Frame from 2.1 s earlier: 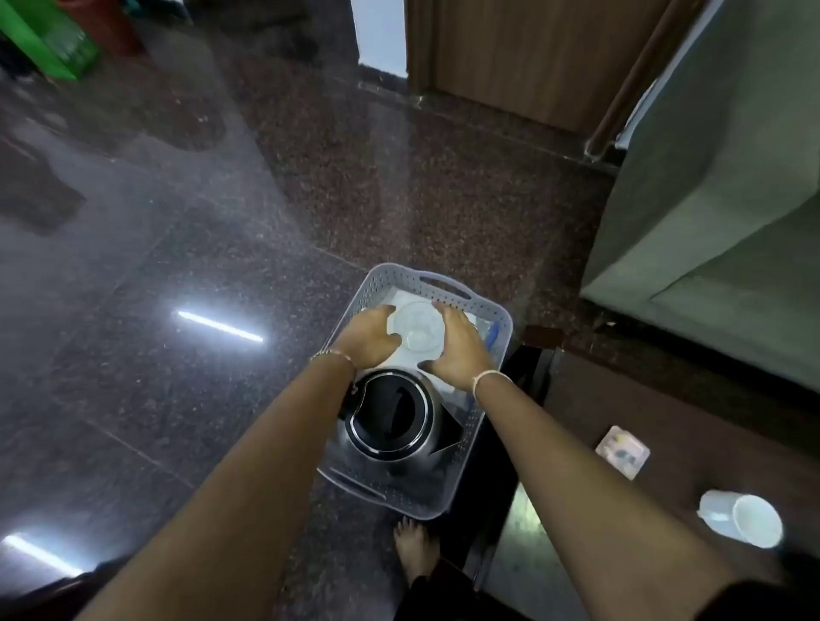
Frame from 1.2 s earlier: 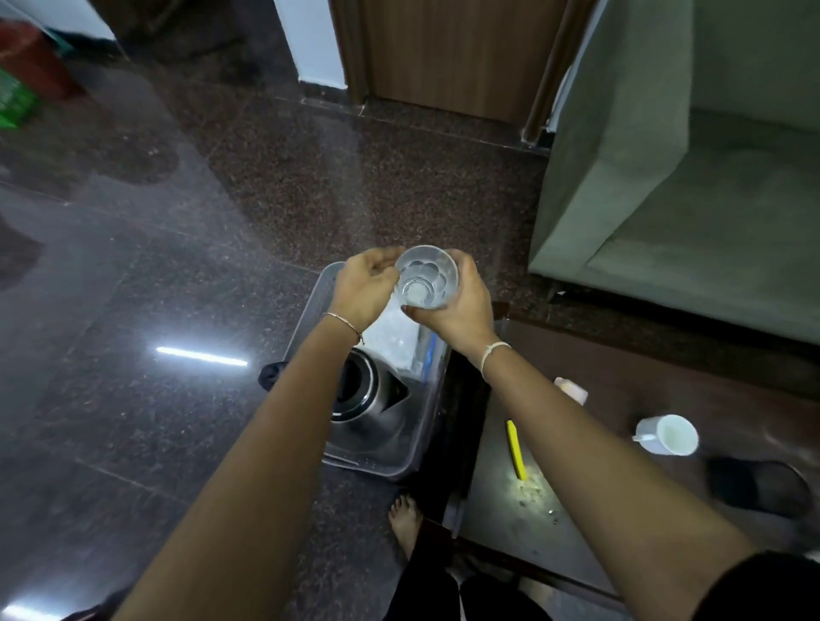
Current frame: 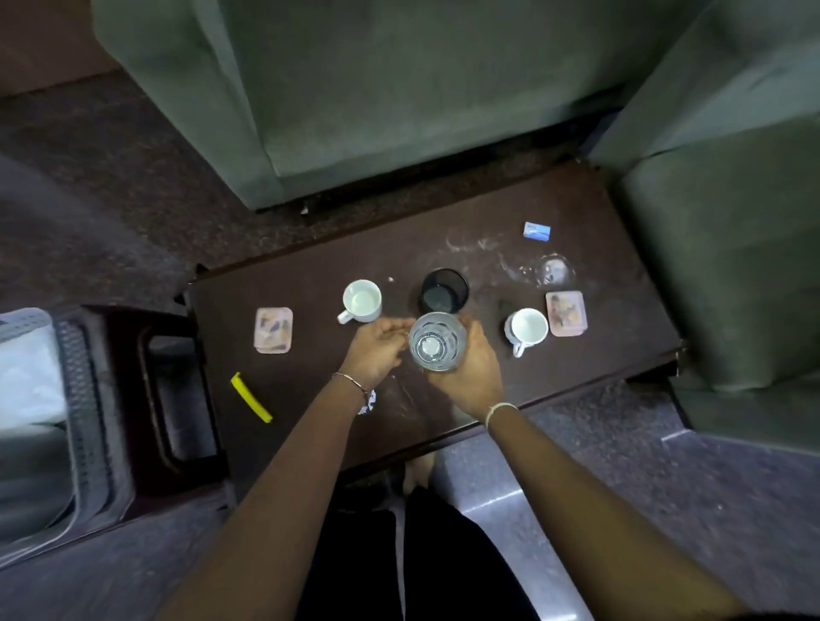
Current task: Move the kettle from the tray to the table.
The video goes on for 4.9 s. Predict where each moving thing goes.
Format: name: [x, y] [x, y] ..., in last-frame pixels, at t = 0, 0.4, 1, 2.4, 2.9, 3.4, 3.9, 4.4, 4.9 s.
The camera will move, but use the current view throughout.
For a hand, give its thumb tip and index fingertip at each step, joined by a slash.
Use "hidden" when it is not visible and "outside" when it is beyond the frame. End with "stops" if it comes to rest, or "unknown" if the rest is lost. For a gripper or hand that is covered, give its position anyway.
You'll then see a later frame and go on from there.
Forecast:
clear drinking glass: [437, 342] [440, 363] [440, 362] [448, 359] stops
steel electric kettle: [28, 480] [28, 480] [28, 480] [19, 469] [33, 455] [40, 461] [16, 450] [47, 414] [305, 372]
left hand: [405, 339]/[416, 326] [426, 358]/[429, 350] [424, 351]/[423, 343] outside outside outside outside outside [143, 416]/[144, 460]
right hand: [418, 367]/[448, 330] [433, 388]/[457, 355] [422, 384]/[460, 332] outside outside outside outside outside [176, 487]/[196, 399]

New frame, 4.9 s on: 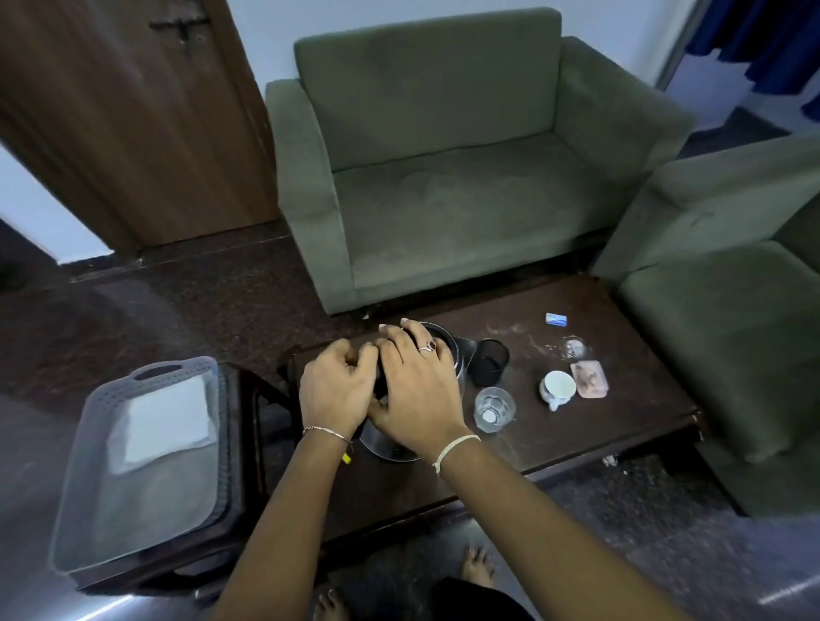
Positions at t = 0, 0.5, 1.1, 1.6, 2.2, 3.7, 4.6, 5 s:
steel electric kettle: [397, 394] [455, 411] [443, 417] [444, 422] [442, 423] [436, 423] [435, 429] [433, 431]
left hand: [366, 344]/[355, 376] [436, 359]/[427, 381] [438, 367]/[424, 407] [443, 375]/[429, 410] [446, 372]/[432, 406] [442, 370]/[428, 402] [431, 380]/[423, 415] [418, 386]/[420, 417]
right hand: [370, 391]/[381, 348] [438, 400]/[448, 364] [448, 403]/[454, 376] [455, 404]/[459, 379] [455, 401]/[461, 378] [452, 401]/[456, 376] [445, 409]/[448, 381] [437, 413]/[440, 383]

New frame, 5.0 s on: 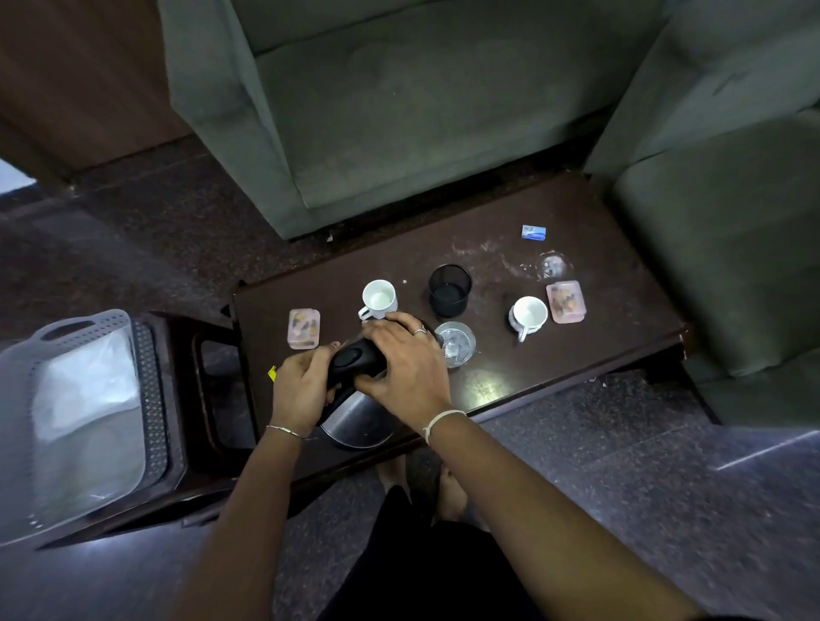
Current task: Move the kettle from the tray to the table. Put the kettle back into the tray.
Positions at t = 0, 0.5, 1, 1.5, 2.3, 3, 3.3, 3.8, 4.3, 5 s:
steel electric kettle: [361, 392] [311, 431] [92, 496] outside outside outside outside outside outside outside
left hand: [334, 343]/[336, 383] [249, 364]/[274, 387] [10, 435]/[67, 427] outside outside outside outside outside [69, 360]/[67, 351] [112, 366]/[108, 365]
right hand: [357, 376]/[363, 338] [288, 398]/[290, 343] [87, 453]/[54, 380] outside outside outside/[17, 426] outside/[31, 419] outside/[48, 420] [101, 359]/[105, 346] [136, 352]/[144, 329]

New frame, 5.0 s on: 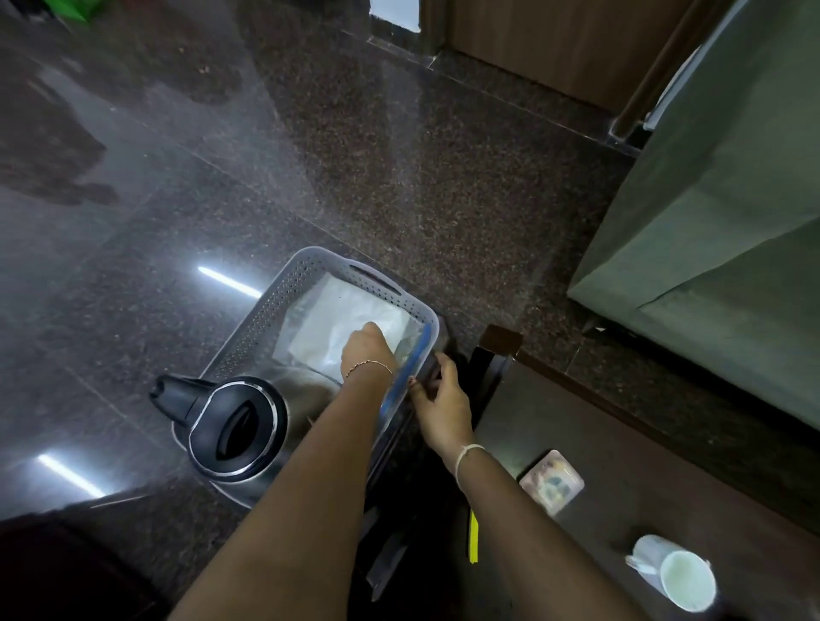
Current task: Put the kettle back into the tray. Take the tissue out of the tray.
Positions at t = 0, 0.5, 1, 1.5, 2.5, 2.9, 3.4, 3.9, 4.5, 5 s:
clear zip bag with blue seal: [348, 328] [336, 326] [350, 318] [364, 415] hidden hidden hidden hidden hidden hidden
stack of white tissues: [343, 323] [331, 317] [355, 312] [365, 394] hidden hidden hidden hidden hidden hidden
left hand: [376, 352]/[370, 339] [346, 347]/[352, 340] [331, 295]/[334, 289] [303, 315]/[288, 308] unknown
right hand: [411, 378]/[432, 351] [402, 382]/[423, 347] [393, 350]/[391, 310] [465, 376]/[457, 314] unknown

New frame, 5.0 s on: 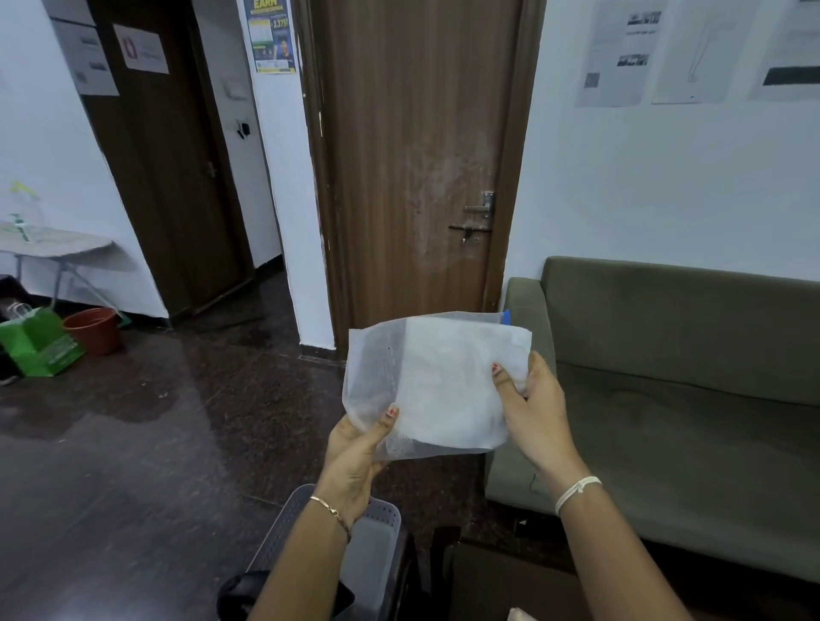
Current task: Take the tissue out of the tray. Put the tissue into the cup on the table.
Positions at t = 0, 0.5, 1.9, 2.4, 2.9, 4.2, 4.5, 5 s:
clear zip bag with blue seal: [416, 384] [395, 390] [344, 536] [341, 556] [339, 548] [340, 540] stops
stack of white tissues: [459, 382] [491, 382] [385, 480] [382, 483] [369, 475] outside outside outside
left hand: [399, 412]/[395, 396] [364, 413]/[359, 402] [304, 534]/[302, 533] [293, 560]/[282, 548] [285, 538]/[286, 523] outside outside outside
right hand: [493, 362]/[495, 349] [515, 368]/[518, 362] [389, 501]/[394, 486] [384, 502]/[391, 488] [372, 496]/[377, 481] outside outside outside

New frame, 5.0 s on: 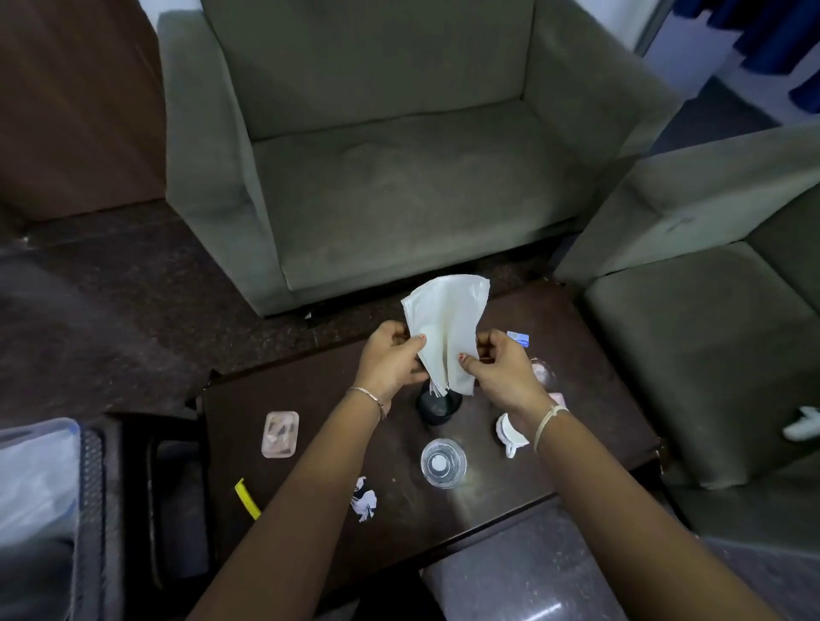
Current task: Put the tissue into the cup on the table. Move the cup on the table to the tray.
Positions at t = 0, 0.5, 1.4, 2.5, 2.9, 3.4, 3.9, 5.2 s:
stack of white tissues: [446, 330] [436, 352] [446, 369] [444, 380] [466, 354] [561, 295] [579, 271] [582, 290]
black mesh cup: [438, 406] [438, 406] [438, 406] [440, 415] [457, 390] [539, 337] [565, 306] [571, 313]
left hand: [422, 336]/[418, 334] [422, 379]/[413, 368] [420, 374]/[416, 363] [424, 389]/[420, 396] [444, 363]/[441, 370] [535, 322]/[531, 320] [562, 304]/[556, 303] [491, 421]/[473, 401]
right hand: [462, 357]/[467, 350] [450, 379]/[445, 366] [445, 390]/[455, 370] [447, 397]/[452, 391] [458, 379]/[470, 365] [544, 322]/[550, 311] [561, 298]/[562, 290] [510, 408]/[520, 368]

